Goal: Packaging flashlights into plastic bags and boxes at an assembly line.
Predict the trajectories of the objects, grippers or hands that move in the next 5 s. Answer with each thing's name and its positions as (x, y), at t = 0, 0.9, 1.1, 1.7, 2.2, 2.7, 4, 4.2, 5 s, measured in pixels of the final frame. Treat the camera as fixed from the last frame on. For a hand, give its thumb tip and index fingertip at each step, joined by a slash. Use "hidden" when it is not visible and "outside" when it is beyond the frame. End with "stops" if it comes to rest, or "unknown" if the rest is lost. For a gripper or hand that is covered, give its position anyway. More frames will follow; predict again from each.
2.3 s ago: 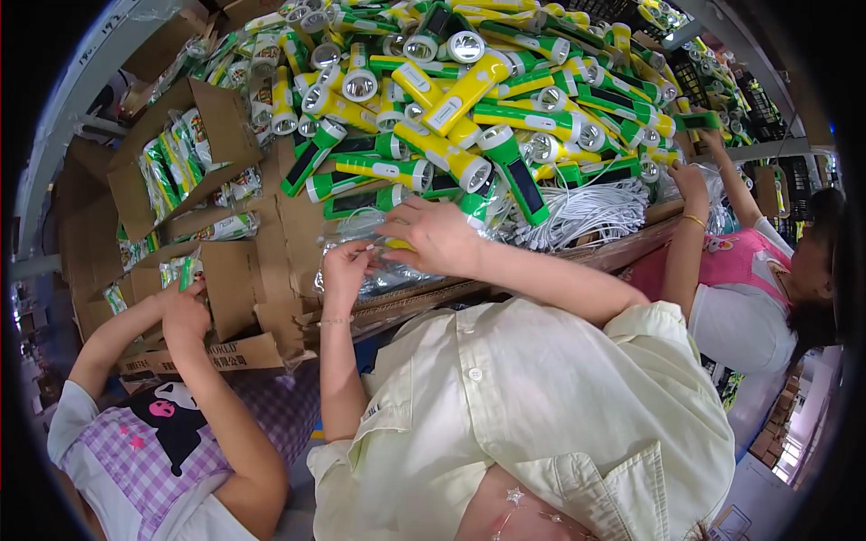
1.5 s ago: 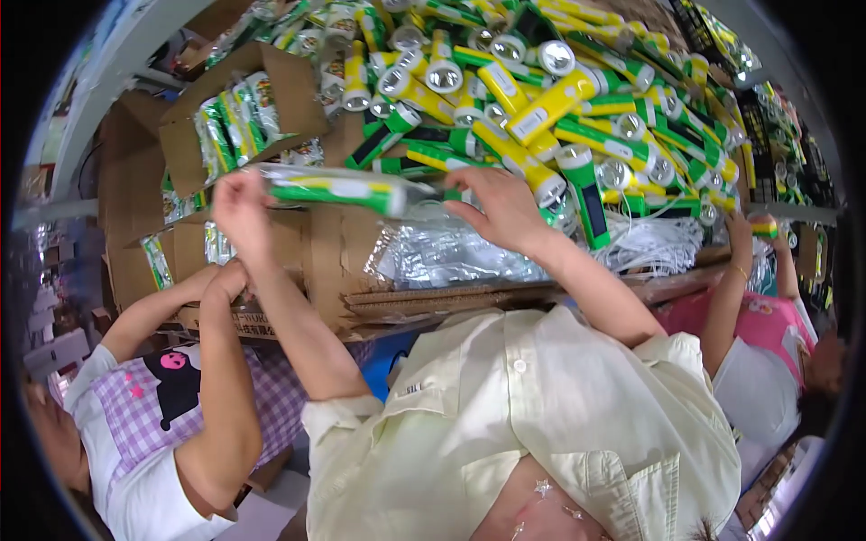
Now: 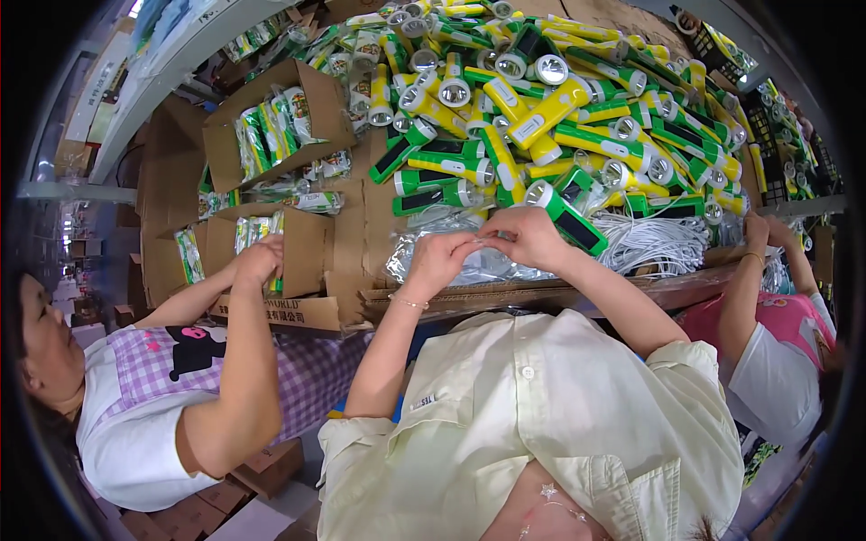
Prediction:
green and yellow flashlight: (548, 112) (548, 112) (548, 112) (526, 109) (469, 244) (444, 226) (462, 252) (462, 250) (464, 245)
clear plastic bag: (476, 248) (468, 246) (444, 250) (468, 242) (446, 265) (448, 219) (462, 250) (446, 267) (433, 248)
white USB cable: hidden hidden hidden hidden hidden hidden (406, 157) (398, 257) hidden
left hand: (477, 247)/(474, 239) (443, 251)/(436, 247) (371, 251)/(368, 250) (416, 245)/(408, 252) (420, 248)/(420, 243) (405, 237)/(405, 226) (415, 248)/(417, 257) (419, 246)/(426, 253) (420, 261)/(423, 253)
right hand: (487, 245)/(484, 237) (513, 275)/(510, 263) (539, 240)/(534, 219) (551, 127)/(538, 99) (479, 255)/(457, 225) (470, 233)/(456, 213) (484, 182)/(477, 174) (435, 247)/(434, 242) (428, 253)/(430, 242)

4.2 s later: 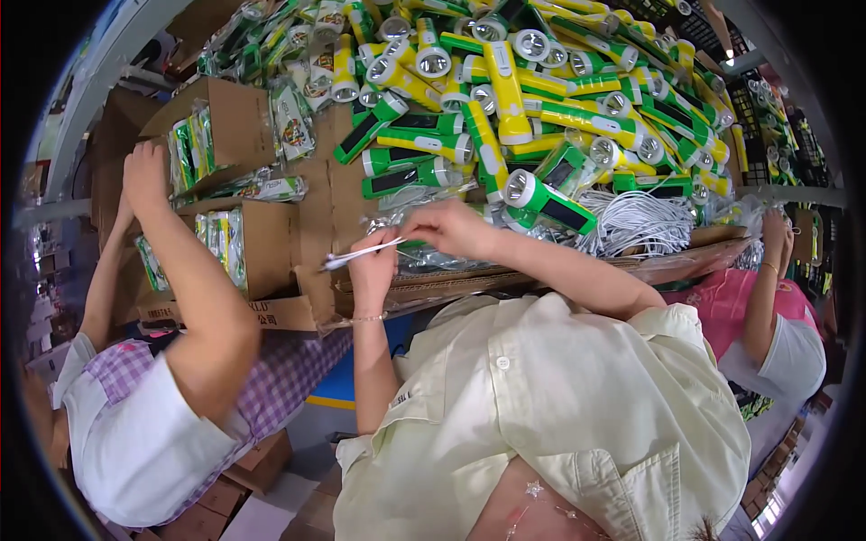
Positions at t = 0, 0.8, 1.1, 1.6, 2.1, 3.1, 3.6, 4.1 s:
green and yellow flashlight: (438, 232) (441, 227) (415, 223) (348, 114) (272, 74) stops
clear plastic bag: (422, 252) (407, 232) (404, 228) (336, 107) (272, 74) stops
stack of clear plastic bags: (453, 254) (453, 254) (453, 254) (453, 254) (438, 231) (468, 234) (530, 228) (520, 235)
left hand: (393, 231)/(399, 237) (393, 245)/(396, 237) (387, 238)/(385, 234) (255, 99)/(257, 105) (293, 88)/(283, 80) (409, 200)/(401, 186) (516, 188)/(504, 177) (495, 212)/(491, 202)
right hand: (412, 235)/(410, 229) (403, 240)/(405, 228) (398, 233)/(400, 223) (460, 130)/(460, 117) (465, 228)/(461, 218) (430, 185)/(421, 173) (519, 173)/(517, 162) (529, 209)/(531, 203)

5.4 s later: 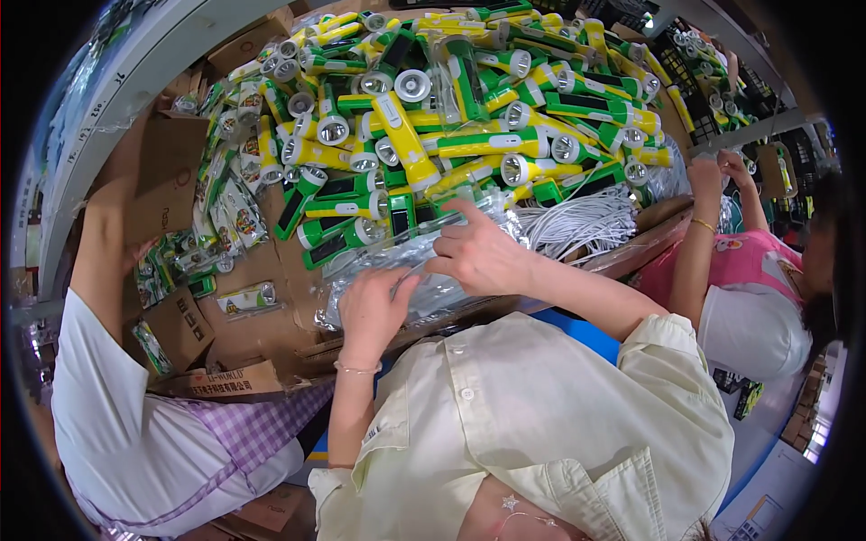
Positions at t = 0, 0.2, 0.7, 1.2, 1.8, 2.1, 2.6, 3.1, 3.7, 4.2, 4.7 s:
green and yellow flashlight: (405, 139) (405, 139) (406, 143) (421, 246) (436, 284) (441, 285) (443, 283) (439, 291) (437, 289) (440, 289) (412, 288)
clear plastic bag: (422, 266) (416, 278) (421, 284) (409, 282) (432, 277) (441, 283) (443, 282) (437, 286) (435, 285) (437, 284) (405, 285)
white USB cable: hidden hidden hidden hidden hidden (548, 217) (396, 270) (436, 267) (428, 273) (427, 275) hidden
left hand: (407, 278)/(400, 277) (385, 284)/(374, 285) (368, 281)/(361, 287) (377, 262)/(371, 270) (400, 271)/(393, 265) (392, 269)/(387, 263) (391, 267)/(384, 273) (402, 277)/(394, 276) (403, 286)/(398, 279) (409, 296)/(399, 278) (392, 289)/(394, 285)
right hand: (461, 265)/(446, 265) (465, 259)/(455, 258) (417, 137)/(392, 140) (426, 264)/(399, 235) (469, 265)/(457, 254) (552, 211)/(547, 207) (435, 256)/(428, 251) (482, 272)/(483, 270) (478, 273)/(482, 268) (479, 269)/(478, 265) (400, 287)/(401, 269)

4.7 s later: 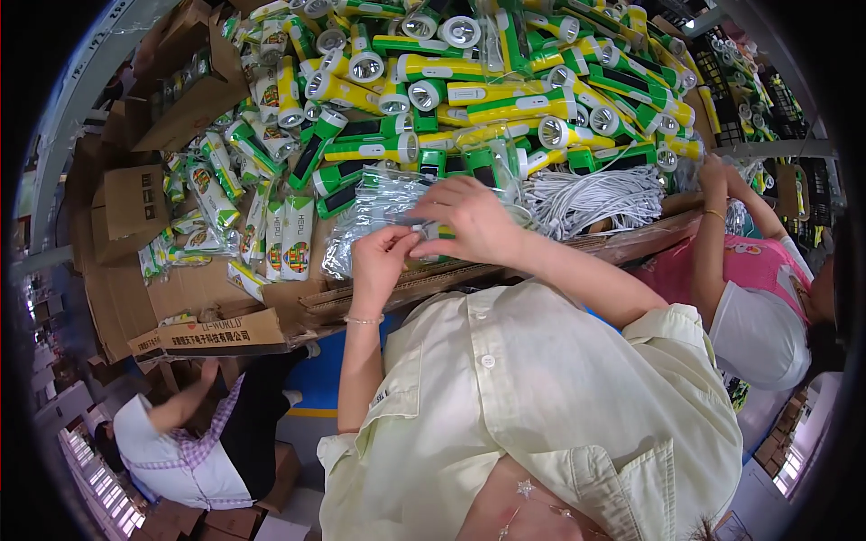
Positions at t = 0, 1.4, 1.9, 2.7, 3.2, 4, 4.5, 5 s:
clear plastic bag: hidden hidden (424, 207) (438, 284) (460, 219) (469, 222) (463, 229) (442, 219)
left hand: (411, 238)/(413, 234) (244, 208)/(240, 191) (415, 218)/(412, 203) (433, 198)/(425, 176) (465, 226)/(461, 210) (455, 231)/(448, 235) (433, 230)/(427, 234) (388, 233)/(380, 235)
right hand: (423, 236)/(426, 217) (451, 220)/(448, 198) (438, 211)/(438, 206) (490, 252)/(483, 249) (484, 216)/(479, 211) (486, 220)/(472, 220) (494, 218)/(476, 221) (521, 125)/(521, 107)

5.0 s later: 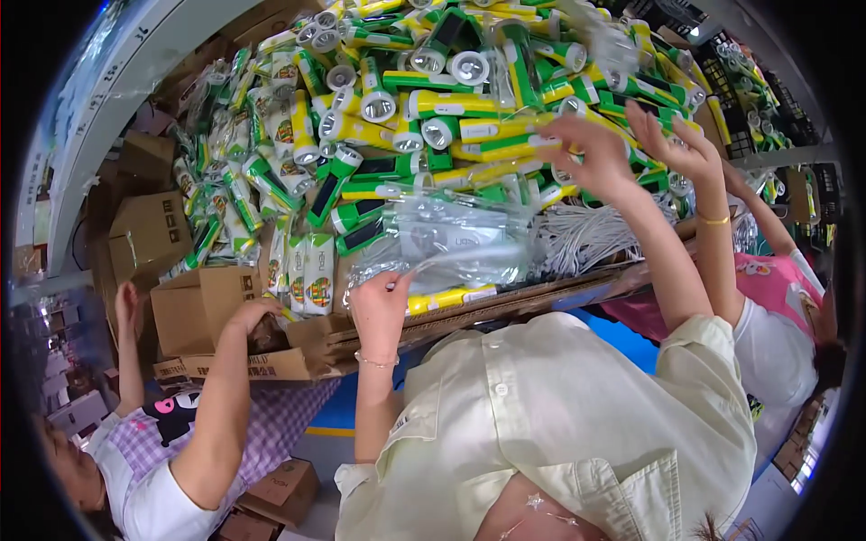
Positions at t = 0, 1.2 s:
clear plastic bag: (460, 260) (452, 279)
green and yellow flashlight: (453, 104) (445, 253)
left hand: (407, 274)/(400, 276) (423, 264)/(419, 263)
right hand: (535, 167)/(534, 147) (483, 258)/(459, 234)

